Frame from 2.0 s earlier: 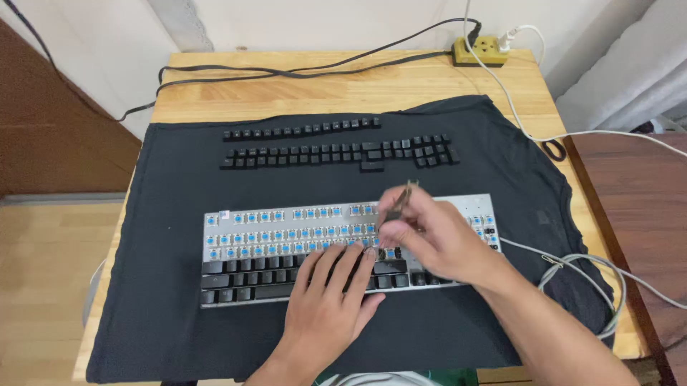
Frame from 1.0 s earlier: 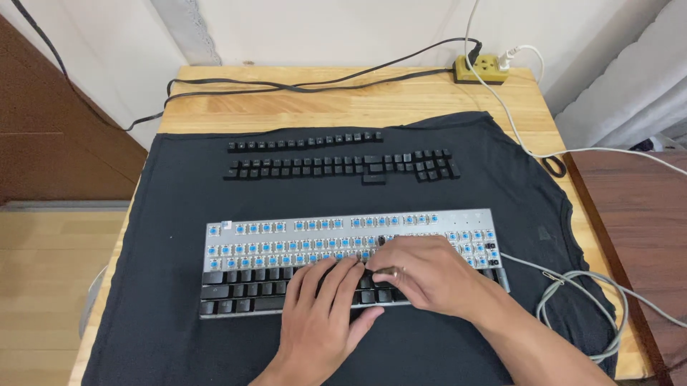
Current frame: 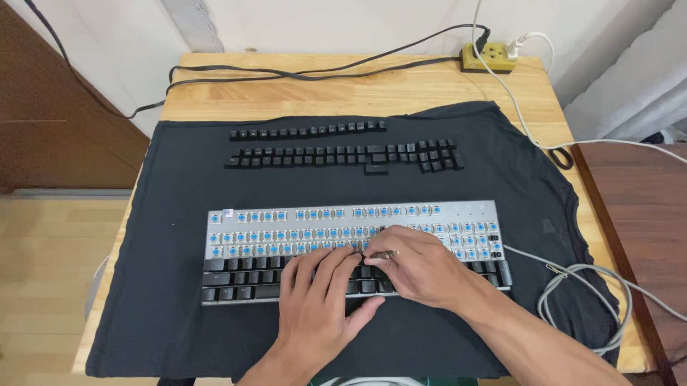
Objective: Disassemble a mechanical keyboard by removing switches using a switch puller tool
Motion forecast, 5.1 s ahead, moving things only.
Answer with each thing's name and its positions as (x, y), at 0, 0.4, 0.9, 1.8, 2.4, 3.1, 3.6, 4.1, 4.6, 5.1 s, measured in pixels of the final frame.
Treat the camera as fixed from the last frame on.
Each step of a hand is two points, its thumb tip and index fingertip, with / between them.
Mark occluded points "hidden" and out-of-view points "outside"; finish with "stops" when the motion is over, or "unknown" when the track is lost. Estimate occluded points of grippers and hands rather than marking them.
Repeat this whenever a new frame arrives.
dark keycap puller with metal prongs: (381, 255) (383, 259) (404, 265) (389, 267) (409, 232) (407, 232) (404, 230) (386, 233) (363, 261) (365, 258)
small black keycap: hidden hidden hidden (353, 280) (345, 253) (355, 198) (361, 167) (355, 171) stops
left hand: (381, 290)/(356, 259) (383, 291)/(357, 259) (385, 294)/(358, 260) (367, 286)/(352, 276) (349, 262)/(348, 243) (345, 174)/(345, 177) (352, 170)/(355, 162) (375, 305)/(344, 255) (371, 295)/(341, 257) (373, 296)/(341, 256)
right hand: (368, 258)/(369, 253) (370, 260)/(368, 254) (380, 267)/(373, 261) (368, 274)/(361, 266) (387, 239)/(387, 232) (387, 235)/(385, 232) (389, 236)/(386, 227) (371, 246)/(366, 240) (352, 266)/(353, 260) (351, 267)/(352, 255)

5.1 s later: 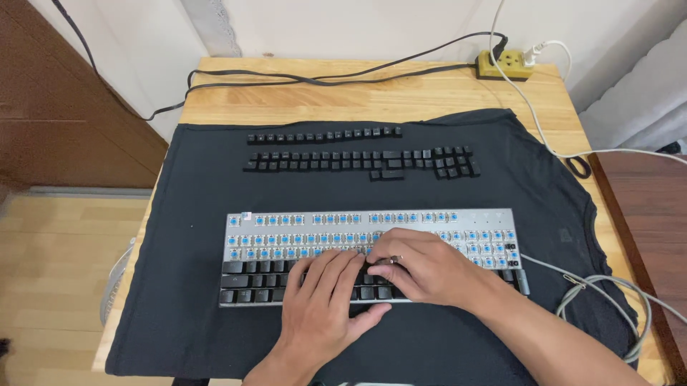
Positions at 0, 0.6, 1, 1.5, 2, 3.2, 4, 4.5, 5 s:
dark keycap puller with metal prongs: (385, 262) (386, 278) (388, 279) (412, 265) (393, 292) (417, 240) (424, 233) (427, 230) (380, 231)
small black keycap: hidden hidden hidden (371, 265) (357, 288) (346, 235) (358, 197) (365, 176) (365, 176)
left hand: (392, 300)/(360, 260) (391, 301)/(359, 263) (389, 300)/(359, 262) (389, 302)/(359, 262) (369, 290)/(356, 280) (352, 243)/(353, 224) (353, 178)/(353, 183) (392, 242)/(386, 231) (374, 305)/(369, 268)
right hand: (372, 271)/(373, 259) (374, 269)/(372, 268) (387, 258)/(375, 270) (382, 270)/(377, 265) (364, 294)/(368, 285) (392, 237)/(387, 232) (403, 233)/(403, 231) (407, 235)/(401, 230) (362, 250)/(357, 246)

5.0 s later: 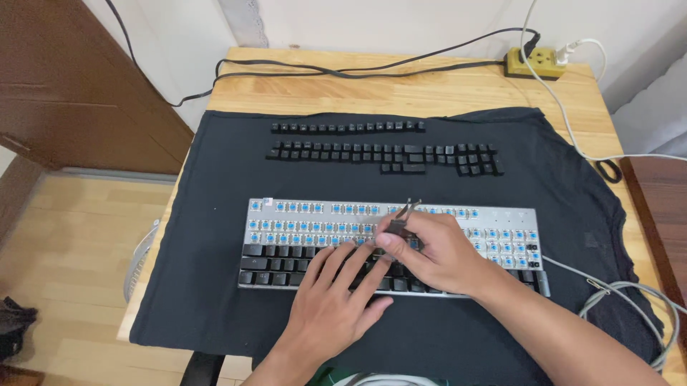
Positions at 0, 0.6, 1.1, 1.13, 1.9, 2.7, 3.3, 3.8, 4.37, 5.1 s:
dark keycap puller with metal prongs: (400, 222) (407, 225) (387, 252) (387, 253) (387, 256) (395, 278) (390, 265) (391, 254) (413, 225) (409, 231)
small black keycap: hidden hidden hidden hidden hidden (358, 282) (358, 277) (361, 226) (365, 184) hidden
left hand: (390, 295)/(387, 258) (385, 291)/(365, 254) (386, 291)/(365, 253) (386, 292)/(364, 253) (385, 292)/(362, 253) (372, 282)/(361, 273) (371, 287)/(358, 267) (359, 277)/(360, 267) (371, 184)/(370, 174) (367, 173)/(366, 162)
right hand: (382, 239)/(376, 235) (391, 238)/(387, 236) (375, 263)/(374, 253) (374, 263)/(374, 252) (374, 260)/(378, 254) (377, 284)/(367, 272) (373, 277)/(370, 267) (372, 263)/(386, 266) (394, 235)/(395, 226) (392, 238)/(390, 231)

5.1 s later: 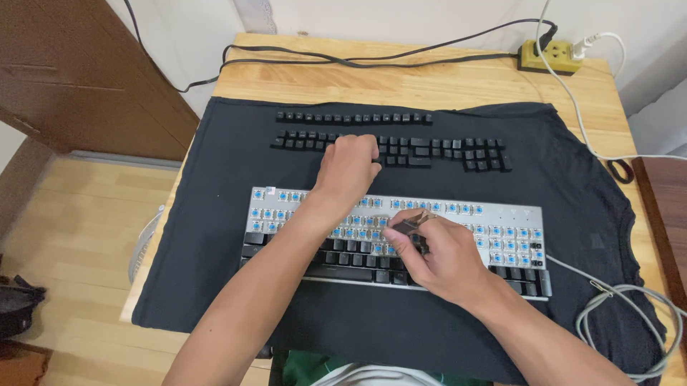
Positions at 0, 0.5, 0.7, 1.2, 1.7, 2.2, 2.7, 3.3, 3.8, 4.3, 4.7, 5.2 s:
dark keycap puller with metal prongs: (409, 225) (407, 225) (407, 225) (394, 211) (372, 243) (369, 246) (369, 252) (394, 236) (379, 252) (378, 241) (387, 219) (383, 228)
small black keycap: hidden hidden hidden hidden hidden hidden hidden (347, 246) (343, 269) (344, 257) (333, 207) hidden
left hand: (370, 165)/(370, 154) (369, 163)/(369, 160) (368, 163)/(367, 162) (354, 240)/(353, 229) (369, 282)/(344, 253) (367, 280)/(339, 247) (369, 280)/(341, 246) (367, 281)/(341, 245) (361, 274)/(350, 260) (348, 267)/(342, 244) (341, 213)/(340, 198) (362, 169)/(360, 155)
right hand: (392, 231)/(390, 224) (391, 231)/(393, 230) (392, 231)/(397, 233) (377, 220)/(380, 223) (360, 255)/(359, 244) (403, 257)/(375, 207) (358, 254)/(356, 248) (371, 240)/(373, 240) (363, 264)/(355, 257) (360, 254)/(356, 246) (369, 226)/(371, 224) (367, 230)/(365, 235)

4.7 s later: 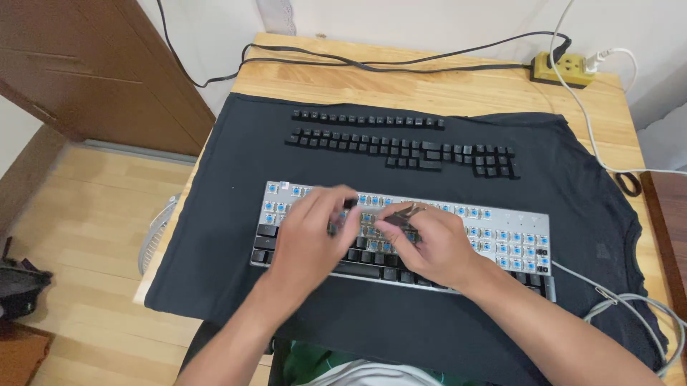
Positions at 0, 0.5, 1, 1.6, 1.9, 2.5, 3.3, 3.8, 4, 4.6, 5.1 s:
dark keycap puller with metal prongs: (400, 218) (396, 226) (393, 228) (402, 216) (394, 200) (366, 234) (366, 243) (364, 251) (386, 237) (369, 264) (367, 261)
small black keycap: (350, 203) hidden hidden (381, 160) stops
small black keycap: hidden hidden hidden hidden hidden hidden hidden hidden (351, 240) (339, 260) (338, 259)
left hand: (356, 209)/(356, 195) (375, 169)/(374, 156) (378, 164)/(376, 151) (356, 195)/(359, 186) (368, 269)/(369, 246) (363, 273)/(347, 245) (364, 274)/(346, 243) (365, 274)/(347, 243) (365, 274)/(346, 244) (357, 263)/(343, 252) (355, 261)/(343, 251)
right hand: (383, 223)/(385, 222) (381, 227)/(379, 231) (378, 230)/(372, 225) (387, 221)/(378, 217) (370, 219)/(368, 203) (357, 242)/(358, 241) (351, 249)/(353, 242) (357, 247)/(356, 242) (367, 242)/(358, 237) (356, 261)/(350, 255) (354, 260)/(351, 254)

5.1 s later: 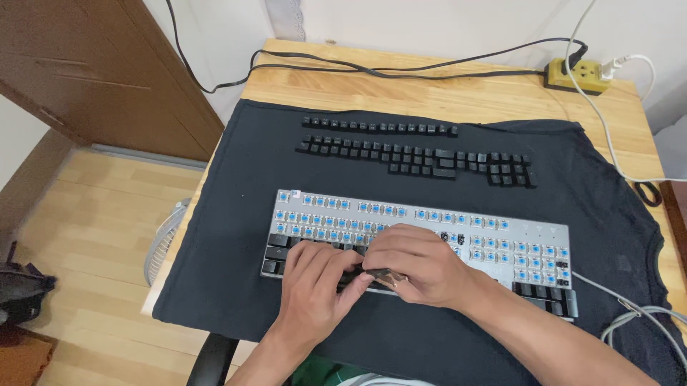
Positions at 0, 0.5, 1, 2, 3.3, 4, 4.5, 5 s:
dark keycap puller with metal prongs: (383, 274) (394, 266) (396, 257) (392, 258) (384, 230) (367, 245) (359, 253) (364, 253)
small black keycap: (353, 271) (354, 266) (352, 238) hidden (378, 168) stops
left hand: (370, 274)/(357, 262) (367, 268)/(361, 254) (356, 240)/(355, 229) (378, 171)/(379, 162) (344, 274)/(343, 254) stops
right hand: (369, 273)/(366, 266) (364, 267)/(365, 259) (371, 254)/(371, 251) (368, 254)/(363, 250) (367, 242)/(369, 239) (353, 259)/(353, 244) (348, 258)/(352, 250) (351, 256)/(354, 253)

